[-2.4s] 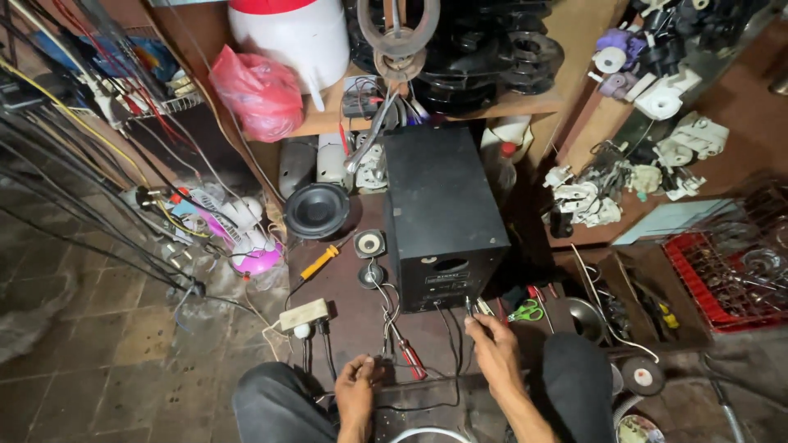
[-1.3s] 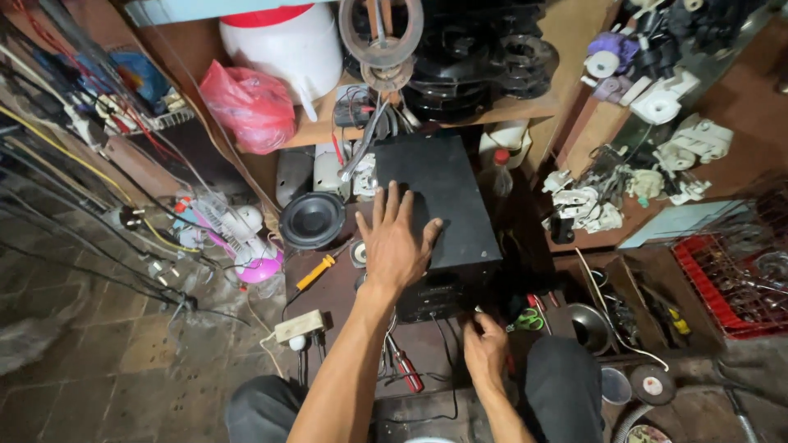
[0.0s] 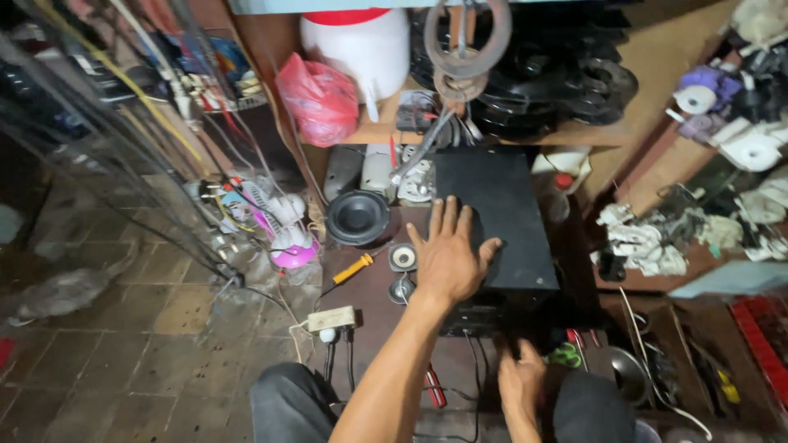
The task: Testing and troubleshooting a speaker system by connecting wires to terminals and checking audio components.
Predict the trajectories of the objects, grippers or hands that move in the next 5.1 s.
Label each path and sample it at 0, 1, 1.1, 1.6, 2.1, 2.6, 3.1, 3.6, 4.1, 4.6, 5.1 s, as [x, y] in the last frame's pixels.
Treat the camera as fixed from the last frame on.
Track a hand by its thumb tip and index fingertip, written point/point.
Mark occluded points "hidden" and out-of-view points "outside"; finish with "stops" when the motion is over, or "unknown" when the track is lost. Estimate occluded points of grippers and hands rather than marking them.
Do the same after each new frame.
black audio cable with metal plug: [480, 384] [479, 362] [480, 363] [480, 365] [482, 375] [481, 380] stops

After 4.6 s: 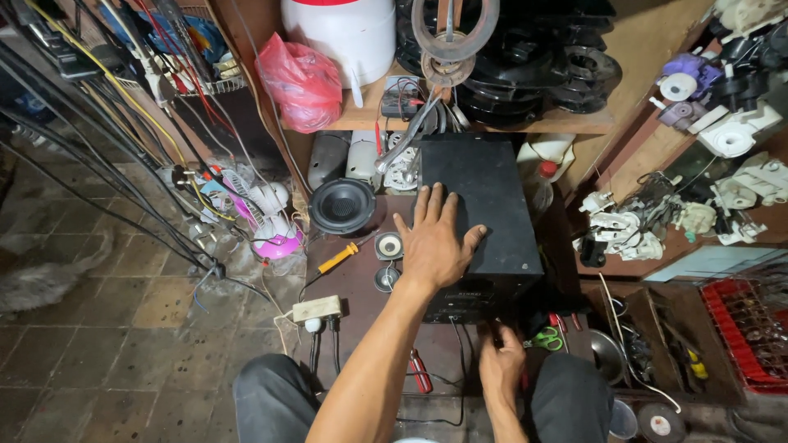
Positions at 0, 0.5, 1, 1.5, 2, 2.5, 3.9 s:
black audio cable with metal plug: [465, 365] [464, 367] [443, 421] [446, 422] [446, 423] [433, 422] [433, 422]
right hand: [484, 328]/[490, 322] [490, 334]/[493, 326] [448, 351]/[448, 336] [445, 347]/[455, 326] [454, 352]/[461, 336] [419, 347]/[423, 332] [428, 341]/[432, 323]

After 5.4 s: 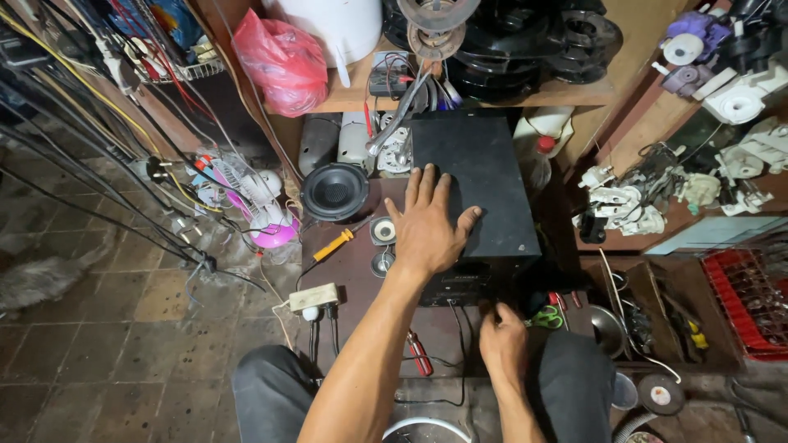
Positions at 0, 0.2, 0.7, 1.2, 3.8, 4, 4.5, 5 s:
square speaker driver with cream cone: [383, 230] [383, 230] [383, 230] [383, 230] [360, 251] [332, 305] [328, 342] [323, 330]
small round black speaker driver: [382, 263] [382, 263] [382, 263] [382, 263] [382, 263] [382, 263] [379, 265] [420, 302]
left hand: [477, 210]/[443, 177] [477, 210]/[443, 178] [477, 211]/[443, 178] [476, 210]/[442, 178] [370, 256]/[340, 237] [348, 299]/[309, 293] [344, 341]/[298, 324] [348, 340]/[294, 303]
right hand: [490, 313]/[496, 306] [489, 311]/[491, 313] [486, 311]/[495, 305] [482, 303]/[487, 307] [442, 361]/[454, 347] [381, 296]/[376, 283] [382, 280]/[380, 261] [401, 320]/[425, 274]

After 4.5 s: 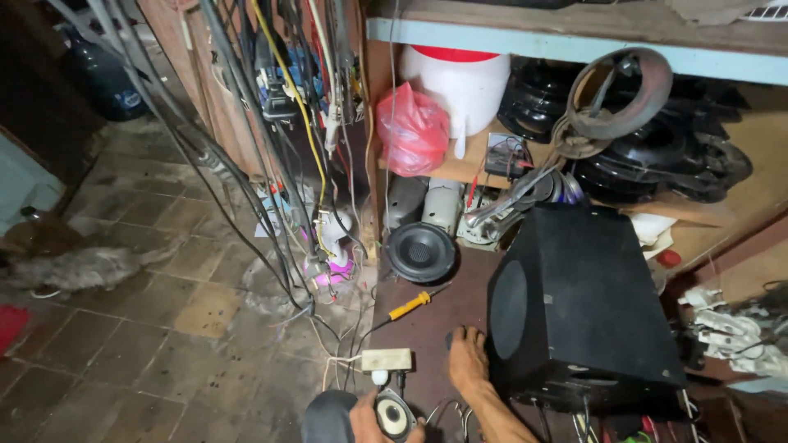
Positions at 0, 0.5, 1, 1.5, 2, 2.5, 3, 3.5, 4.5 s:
square speaker driver with cream cone: [393, 415] [416, 411] [580, 301] [588, 301] [579, 306] stops
small round black speaker driver: [456, 341] [555, 419] [672, 351] [660, 350] stops
white speaker wires: [453, 412] [453, 412] [453, 412] [453, 412] [453, 412] [574, 425] [570, 426] [569, 424] [556, 415]
left hand: [422, 423]/[378, 390] [460, 436]/[410, 379] [637, 352]/[578, 276] [619, 345]/[559, 274] outside outside outside outside outside
right hand: [456, 358]/[458, 338] [530, 432]/[569, 390] [645, 360]/[708, 335] [739, 425]/[780, 398] outside outside/[598, 437] outside/[579, 411] outside/[565, 439] outside

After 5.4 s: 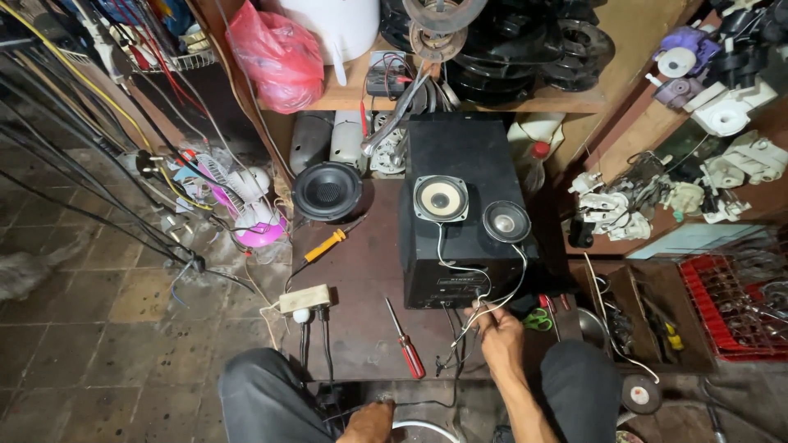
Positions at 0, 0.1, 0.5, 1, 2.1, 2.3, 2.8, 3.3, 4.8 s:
left hand: [397, 437]/[387, 415] [398, 438]/[389, 419] [397, 436]/[389, 420] [396, 437]/[386, 417] [384, 416]/[389, 412] [388, 419]/[388, 415] [395, 432]/[389, 414] [399, 437]/[387, 416] [398, 439]/[388, 418]

